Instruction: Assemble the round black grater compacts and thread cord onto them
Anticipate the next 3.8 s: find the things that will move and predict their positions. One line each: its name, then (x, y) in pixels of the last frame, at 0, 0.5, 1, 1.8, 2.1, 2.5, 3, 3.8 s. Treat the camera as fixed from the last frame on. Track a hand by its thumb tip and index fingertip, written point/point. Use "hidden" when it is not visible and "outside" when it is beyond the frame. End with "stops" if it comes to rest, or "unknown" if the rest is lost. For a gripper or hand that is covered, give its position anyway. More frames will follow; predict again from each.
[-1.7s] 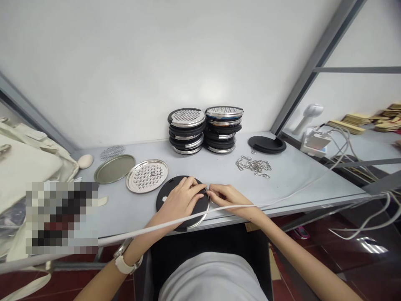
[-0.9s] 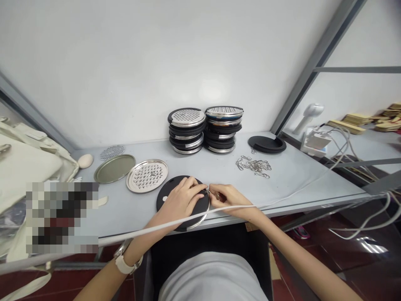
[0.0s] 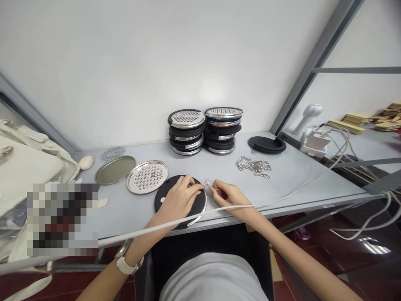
round black grater compact: (180, 201) (180, 202) (179, 201) (182, 194) (187, 192) (192, 175) (174, 167) (186, 108)
small metal hook clip: (209, 185) (231, 170) (241, 166) hidden hidden hidden hidden hidden
left hand: (199, 191)/(207, 188) (197, 191)/(206, 189) (194, 192)/(203, 186) (198, 202)/(207, 200) (190, 190)/(196, 187) (151, 166)/(173, 188) (150, 159)/(152, 158) (179, 103)/(178, 111)
right hand: (212, 190)/(219, 197) (236, 173)/(234, 174) (245, 169)/(243, 167) (194, 178)/(205, 186) (201, 174)/(209, 183) (201, 189)/(202, 191) (195, 189)/(185, 184) (205, 185)/(198, 176)

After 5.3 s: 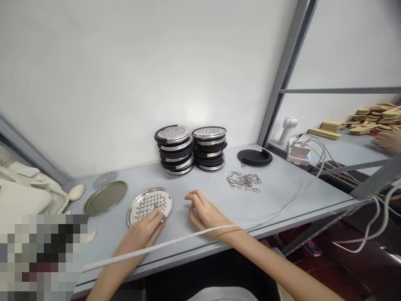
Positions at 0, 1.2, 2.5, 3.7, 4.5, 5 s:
silver perforated lid: (149, 208) (199, 193) stops
olive round metal tray: (105, 198) (141, 218) (149, 218) (149, 218) (149, 218) (155, 220)
grey and red perforated disc: (105, 179) (105, 179) (114, 185) (146, 183) (176, 217) (210, 176)
left hand: (164, 224)/(167, 225) (160, 227)/(165, 216) (123, 187)/(116, 183) (140, 188)/(143, 188) (143, 204)/(145, 198) (140, 206)/(139, 209)
right hand: (193, 209)/(184, 202) (193, 208)/(190, 208) (193, 207)/(189, 208) (193, 207)/(188, 205) (200, 203)/(192, 206) (218, 184)/(215, 179)

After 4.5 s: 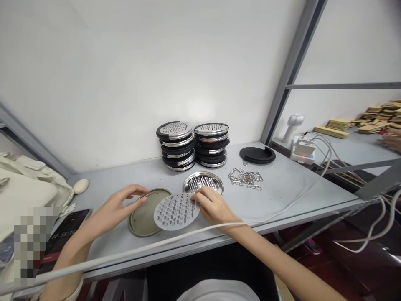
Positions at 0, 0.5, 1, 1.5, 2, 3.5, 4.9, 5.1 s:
silver perforated lid: (203, 185) (203, 185) (155, 192) stops
olive round metal tray: (150, 212) (157, 214) (150, 233) (197, 216) (201, 208) stops
grey and red perforated disc: (177, 212) (211, 172) (171, 183) (200, 176) (203, 204) (197, 209) (201, 207) (201, 206)
left hand: (144, 199)/(146, 193) (142, 201)/(140, 203) (136, 214)/(133, 213) (178, 200)/(178, 203) (181, 196)/(185, 199) (182, 215)/(190, 210) (216, 223)/(203, 190) (214, 216)/(201, 187)
right hand: (200, 199)/(192, 202) (219, 181)/(216, 176) (178, 187)/(183, 189) (216, 181)/(215, 185) (223, 209)/(216, 205) (219, 219)/(214, 208) (224, 205)/(217, 202) (224, 204)/(219, 204)

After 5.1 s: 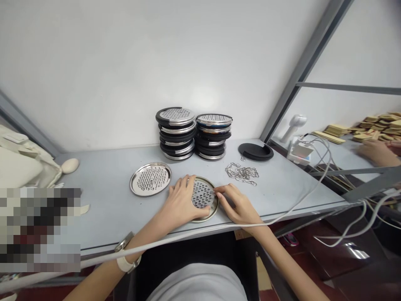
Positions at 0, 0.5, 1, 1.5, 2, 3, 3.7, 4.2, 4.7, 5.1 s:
olive round metal tray: (197, 199) (195, 198) (196, 197) (195, 197) (195, 196) (193, 199) (194, 201) (193, 202) (196, 211) (195, 207)
grey and red perforated disc: (198, 196) (197, 194) (198, 194) (197, 193) (195, 193) (196, 196) (196, 197) (196, 198) (196, 207) (194, 205)
left hand: (208, 206)/(198, 177) (207, 205)/(197, 178) (206, 204)/(197, 182) (210, 206)/(196, 180) (210, 208)/(197, 178) (198, 217)/(212, 192) (199, 219)/(212, 192) (202, 220)/(211, 191) (214, 189)/(205, 193) (214, 188)/(204, 193)
right hand: (220, 196)/(215, 195) (217, 202)/(214, 208) (216, 204)/(213, 209) (218, 199)/(215, 207) (217, 202)/(210, 206) (216, 204)/(211, 209) (217, 199)/(214, 204) stops

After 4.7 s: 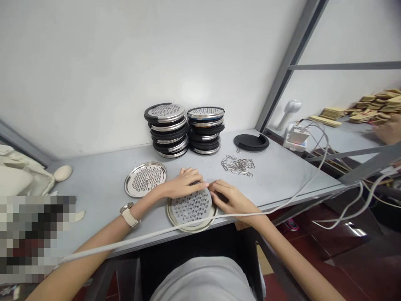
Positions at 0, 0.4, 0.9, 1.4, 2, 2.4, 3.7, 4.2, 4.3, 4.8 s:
grey and red perforated disc: (191, 204) (189, 202) (190, 204) (193, 205) (193, 207) (191, 206) (190, 210) stops
left hand: (208, 184)/(200, 190) (209, 183)/(199, 189) (208, 183)/(197, 190) (201, 228)/(201, 184) (203, 234)/(201, 184) (203, 237)/(200, 183) (197, 235)/(209, 201) (196, 237)/(207, 206) (197, 236)/(207, 206) (201, 237)/(209, 202)
right hand: (212, 194)/(211, 199) (213, 193)/(211, 197) (213, 195)/(206, 191) (215, 197)/(207, 196) (208, 194)/(203, 186) (202, 196)/(198, 193) (212, 188)/(207, 191) (211, 188)/(207, 189) (212, 188)/(207, 188) (211, 190)/(207, 186)

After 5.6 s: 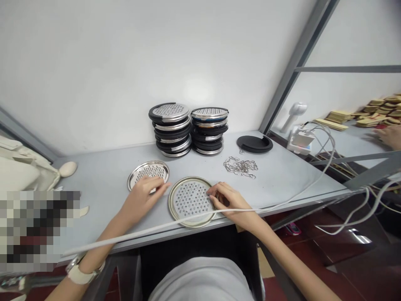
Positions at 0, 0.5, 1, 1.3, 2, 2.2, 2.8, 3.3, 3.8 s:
silver perforated lid: (148, 176) (150, 179) (149, 177) (138, 170) (180, 178) (189, 179) (196, 184) (199, 183) (200, 185)
olive round metal tray: (192, 201) (187, 196) (190, 187) (190, 187) (200, 198) (200, 198) (196, 189) (199, 187) (200, 188)
grey and red perforated disc: (192, 200) (187, 195) (190, 186) (190, 186) (203, 197) hidden hidden hidden hidden
left hand: (168, 185)/(164, 193) (149, 195)/(151, 190) (147, 192)/(150, 191) (127, 176)/(127, 175) (159, 174)/(163, 173) (167, 176)/(173, 178) (172, 188)/(177, 187) (177, 191)/(183, 187) (187, 206)/(183, 187)
right hand: (212, 197)/(209, 197) (206, 212)/(203, 199) (206, 207)/(205, 200) (210, 201)/(205, 196) (206, 172)/(205, 165) (208, 170)/(206, 165) (212, 171)/(207, 165) (213, 172)/(210, 164) (210, 172)/(208, 167)

